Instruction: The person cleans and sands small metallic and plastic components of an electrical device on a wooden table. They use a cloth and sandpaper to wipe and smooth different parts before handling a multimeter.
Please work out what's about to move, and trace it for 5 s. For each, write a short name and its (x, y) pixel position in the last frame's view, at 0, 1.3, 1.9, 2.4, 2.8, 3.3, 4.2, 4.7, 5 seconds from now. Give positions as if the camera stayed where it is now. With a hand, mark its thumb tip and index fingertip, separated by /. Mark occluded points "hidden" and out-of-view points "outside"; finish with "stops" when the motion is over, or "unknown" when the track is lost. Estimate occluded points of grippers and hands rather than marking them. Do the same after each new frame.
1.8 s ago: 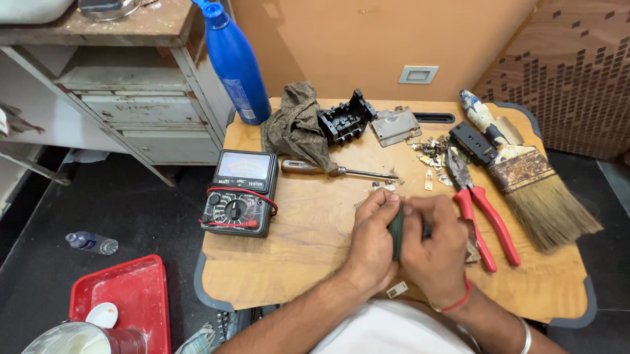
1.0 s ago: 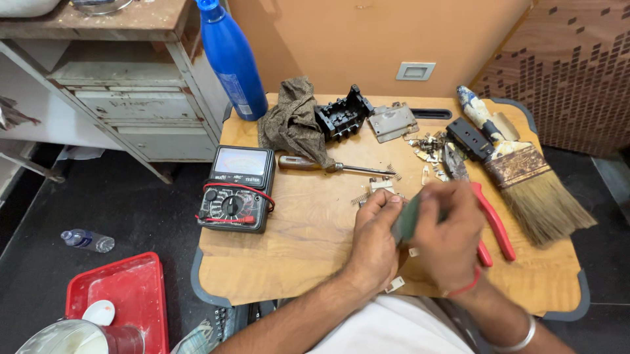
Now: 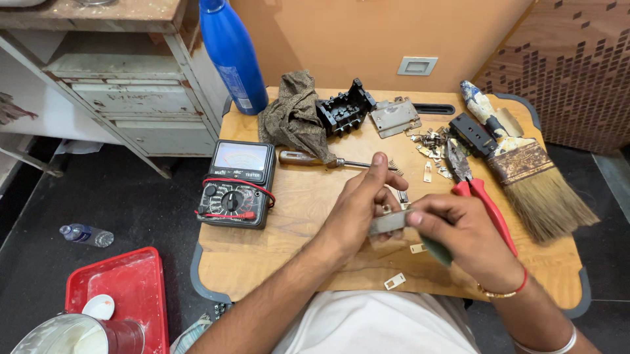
green sandpaper piece: (438, 249) (428, 222) (435, 219) (440, 219) (435, 225) (436, 215) (435, 203) (442, 195) (444, 193)
small grey metal block: (390, 222) (398, 211) (408, 219) (413, 224) (409, 217) (409, 211) (417, 192) stops
left hand: (378, 160)/(402, 185) (404, 227)/(404, 202) (407, 236)/(412, 210) (413, 239)/(416, 215) (410, 232)/(412, 213) (409, 227)/(411, 209) (416, 202)/(420, 186) (413, 205)/(417, 190) (416, 204)/(419, 192)
right hand: (415, 219)/(406, 222) (442, 200)/(434, 199) (458, 199)/(448, 201) (466, 206)/(454, 205) (461, 201)/(449, 202) (461, 194)/(449, 195) (469, 176)/(456, 179) (467, 178)/(456, 180) (469, 182)/(458, 185)

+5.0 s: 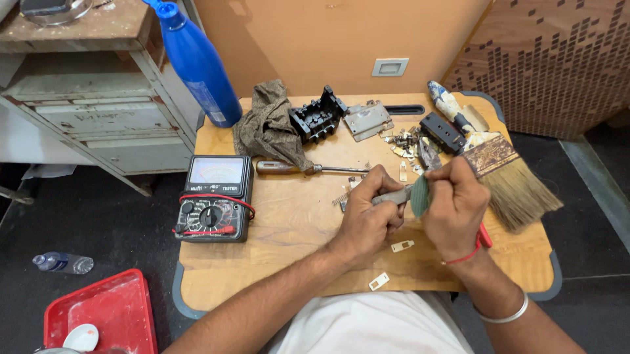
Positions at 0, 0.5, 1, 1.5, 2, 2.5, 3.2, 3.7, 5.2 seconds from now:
green sandpaper piece: (419, 197) (418, 201) (414, 205) (411, 211) (409, 213) (423, 208) (412, 217) (409, 213) (424, 189)

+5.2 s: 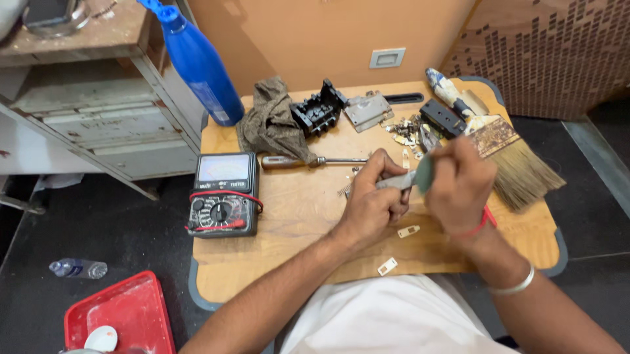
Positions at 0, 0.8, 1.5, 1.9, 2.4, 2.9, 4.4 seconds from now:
green sandpaper piece: (424, 174) (421, 180) (420, 173) (416, 183) (425, 179) (423, 180) (415, 190)
right hand: (444, 160)/(432, 162) (440, 169)/(431, 175) (441, 159)/(433, 165) (433, 166)/(424, 170) (438, 168)/(429, 171) (440, 172)/(431, 176) (436, 166)/(426, 171)

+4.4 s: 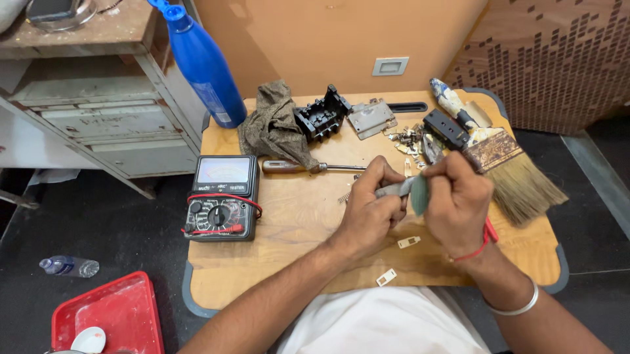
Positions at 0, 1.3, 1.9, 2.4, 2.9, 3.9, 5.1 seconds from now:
green sandpaper piece: (418, 195) (411, 203) (421, 193) (411, 201) (408, 200) (419, 198) (424, 180)

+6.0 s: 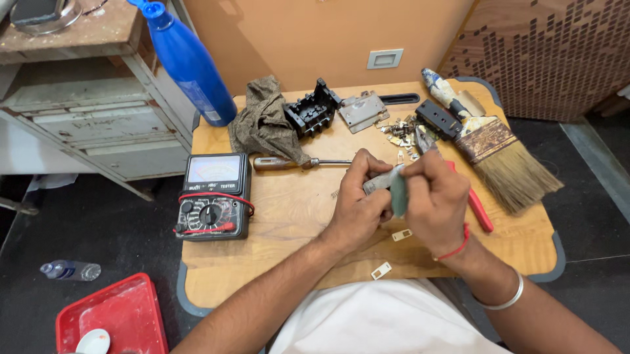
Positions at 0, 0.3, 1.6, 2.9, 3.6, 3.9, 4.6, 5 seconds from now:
green sandpaper piece: (399, 195) (397, 195) (375, 159) (367, 175) (383, 158) (379, 158) (367, 149) (366, 165)
small grey metal block: (383, 180) (383, 179) (361, 163) (361, 165) (365, 158) (363, 157) (355, 149) (355, 155)
left hand: (388, 194)/(386, 174) (386, 191)/(384, 170) (349, 139)/(373, 141) (355, 148)/(353, 135) (353, 147)/(354, 138) (351, 145)/(352, 135) (343, 139)/(343, 130) (344, 139)/(345, 130)
right hand: (425, 162)/(415, 166) (426, 161)/(416, 163) (391, 128)/(393, 124) (390, 139)/(399, 141) (399, 140)/(401, 138) (396, 137)/(398, 139) (385, 133)/(384, 130) (384, 132)/(383, 133)

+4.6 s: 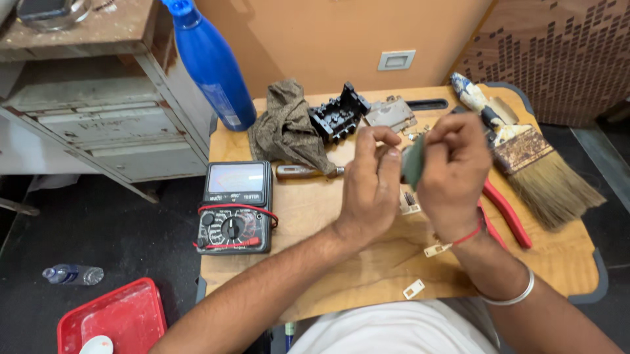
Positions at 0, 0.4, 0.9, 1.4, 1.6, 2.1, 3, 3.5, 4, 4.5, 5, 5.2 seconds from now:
green sandpaper piece: (414, 162) (413, 180) (413, 185) (417, 181) (427, 169) (431, 168) (432, 165) (439, 160) (432, 166) (446, 153) (441, 159) (432, 173)
small grey metal block: (405, 163) (405, 170) (406, 172) (410, 175) (413, 174) (416, 173) (399, 159) (410, 164) (408, 157) (418, 167) (415, 169) (412, 168)
left hand: (391, 153)/(392, 142) (393, 153)/(394, 143) (394, 154)/(394, 143) (400, 159)/(400, 145) (398, 162)/(399, 148) (403, 166)/(403, 153) (412, 171)/(413, 140) (425, 177)/(428, 137) (417, 165)/(416, 142) (425, 180)/(422, 159) (422, 179)/(417, 160) (421, 178)/(417, 160)
right hand: (435, 146)/(436, 143) (434, 145)/(435, 146) (435, 147)/(437, 147) (442, 148)/(442, 146) (443, 145)/(444, 147) (451, 146)/(455, 147) (435, 135)/(421, 135) (443, 132)/(432, 123) (439, 138)/(446, 138) (450, 124)/(458, 132) (445, 135)/(457, 136) (443, 142)/(453, 144)

